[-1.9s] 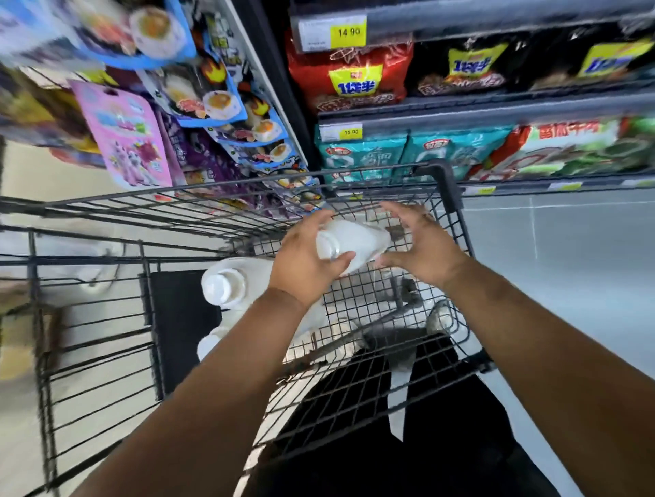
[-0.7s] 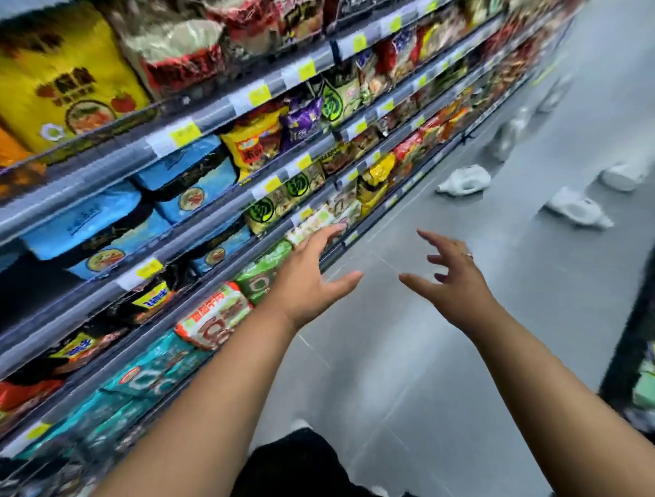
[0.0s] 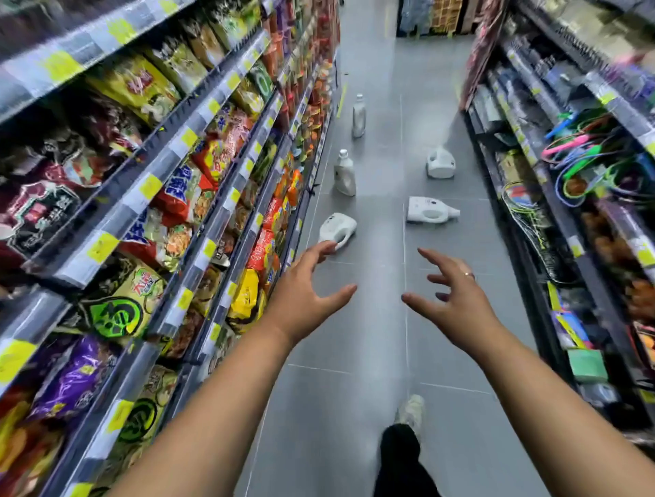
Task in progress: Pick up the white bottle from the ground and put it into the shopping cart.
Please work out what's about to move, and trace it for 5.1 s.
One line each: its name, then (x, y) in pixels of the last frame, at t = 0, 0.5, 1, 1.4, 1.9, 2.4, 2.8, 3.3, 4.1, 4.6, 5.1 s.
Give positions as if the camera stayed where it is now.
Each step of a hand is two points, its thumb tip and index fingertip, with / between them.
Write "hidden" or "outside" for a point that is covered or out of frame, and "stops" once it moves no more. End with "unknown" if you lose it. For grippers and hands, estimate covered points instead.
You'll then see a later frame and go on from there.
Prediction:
white detergent bottle: (337, 231) (337, 231) (337, 231) (337, 231) (337, 231) (337, 231) (336, 230) (338, 229) (338, 209) (348, 153) (358, 122)
left hand: (353, 286)/(337, 243) (370, 177)/(350, 151) (338, 143)/(322, 132) (338, 161)/(322, 160) (332, 211)/(318, 210) (330, 244)/(317, 244) (328, 250)/(316, 248) (327, 245)/(317, 247) (326, 200)/(318, 203) (330, 140)/(318, 138) (342, 122)/(329, 116)
right hand: (402, 296)/(419, 251) (393, 180)/(394, 147) (355, 145)/(354, 131) (350, 161)/(345, 153) (344, 210)/(339, 205) (341, 248)/(337, 242) (340, 251)/(338, 245) (338, 244)/(336, 238) (337, 204)/(335, 199) (348, 143)/(338, 138) (361, 117)/(343, 110)

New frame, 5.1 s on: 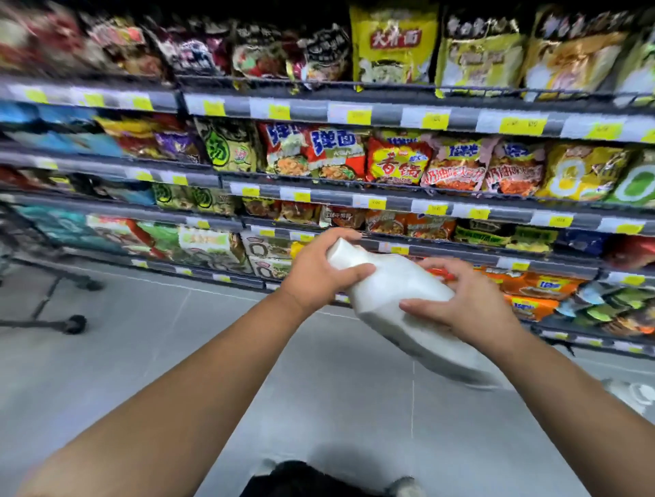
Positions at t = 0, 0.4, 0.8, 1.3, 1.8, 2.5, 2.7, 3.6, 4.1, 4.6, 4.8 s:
white detergent bottle: (420, 313) (55, 274) outside outside outside outside outside outside outside outside outside
left hand: (366, 267)/(356, 239) (43, 232)/(20, 207) outside outside outside outside outside outside outside outside outside
right hand: (389, 304)/(405, 269) (77, 261)/(100, 222) outside outside outside outside outside outside outside outside outside

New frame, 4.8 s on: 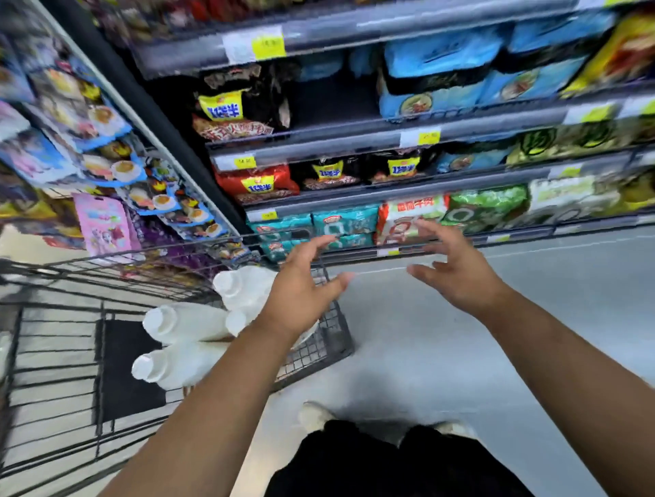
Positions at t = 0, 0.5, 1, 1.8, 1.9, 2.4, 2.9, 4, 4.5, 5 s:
left hand: (362, 271)/(348, 234) outside outside outside outside outside outside outside outside outside
right hand: (419, 263)/(425, 219) outside unknown

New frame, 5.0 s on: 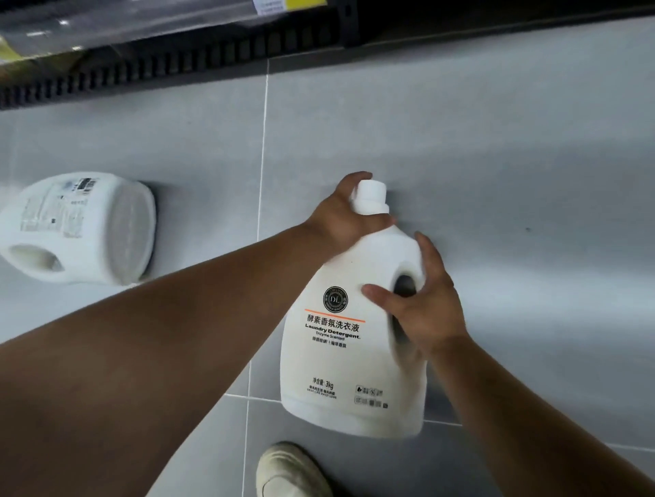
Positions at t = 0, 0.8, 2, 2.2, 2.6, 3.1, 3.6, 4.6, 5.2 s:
left hand: (393, 217)/(374, 176) (391, 201)/(379, 176) unknown

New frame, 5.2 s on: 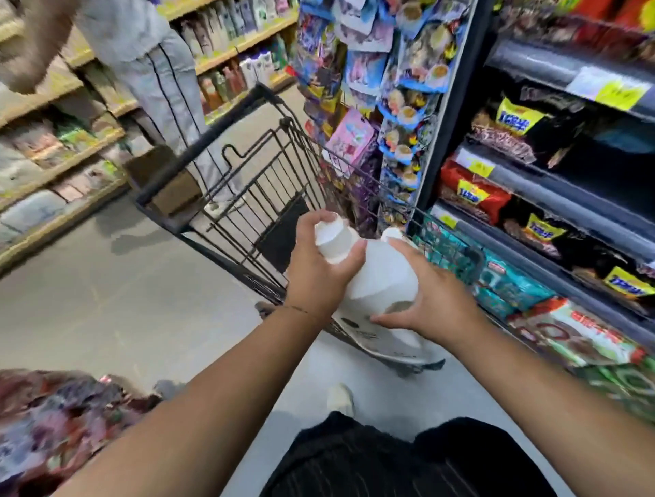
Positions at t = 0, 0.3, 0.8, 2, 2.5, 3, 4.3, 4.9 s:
white detergent bottle: (381, 292) (382, 261) (361, 287) (372, 309) (403, 334) (403, 334) hidden hidden
left hand: (366, 240)/(340, 220) (374, 229)/(351, 206) (357, 271)/(342, 247) (362, 307)/(359, 286) (452, 333)/(456, 299) outside unknown
right hand: (370, 321)/(387, 237) (376, 294)/(397, 228) (360, 318)/(374, 267) (372, 327)/(390, 297) (483, 363)/(516, 327) outside unknown

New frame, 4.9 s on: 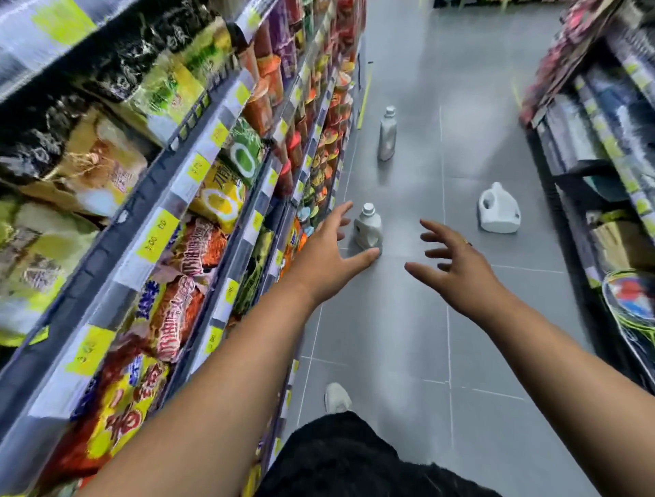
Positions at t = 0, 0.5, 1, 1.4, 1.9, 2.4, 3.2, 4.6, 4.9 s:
white detergent bottle: (368, 230) (368, 230) (368, 230) (368, 230) (368, 230) (375, 228) (441, 194) outside outside
left hand: (376, 249)/(351, 199) (378, 150)/(366, 126) (379, 155)/(370, 142) (375, 191)/(368, 180) (377, 216)/(373, 202) (378, 206)/(374, 198) (458, 151)/(454, 138) unknown
right hand: (406, 266)/(419, 222) (405, 166)/(417, 142) (386, 163)/(397, 148) (375, 205)/(393, 191) (369, 231)/(386, 217) (370, 225)/(384, 213) (431, 170)/(461, 164) unknown

